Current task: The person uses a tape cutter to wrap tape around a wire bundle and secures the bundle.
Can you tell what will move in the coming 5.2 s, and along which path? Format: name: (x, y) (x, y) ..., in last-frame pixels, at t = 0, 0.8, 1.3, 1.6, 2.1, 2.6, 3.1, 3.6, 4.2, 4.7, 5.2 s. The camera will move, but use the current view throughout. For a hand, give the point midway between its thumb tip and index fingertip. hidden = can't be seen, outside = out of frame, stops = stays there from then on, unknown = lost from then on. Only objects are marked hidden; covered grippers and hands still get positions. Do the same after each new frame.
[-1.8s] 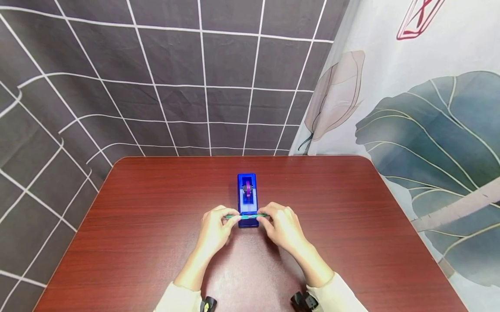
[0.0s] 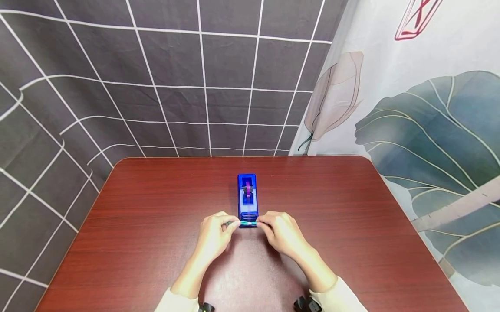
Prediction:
teal green wire bundle: (248, 224) (248, 229) (248, 231) (248, 233) (248, 238) stops
left hand: (241, 223) (242, 228) (242, 231) (242, 232) (240, 238) stops
right hand: (261, 225) (261, 231) (259, 234) (259, 236) (259, 242) stops

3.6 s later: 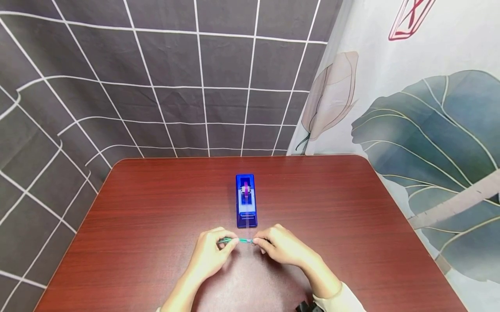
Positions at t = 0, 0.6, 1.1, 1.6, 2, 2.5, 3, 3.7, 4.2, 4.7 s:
right hand: (260, 247) (261, 245) (261, 243) (260, 243) (259, 243) (259, 243) (257, 241) (257, 240) stops

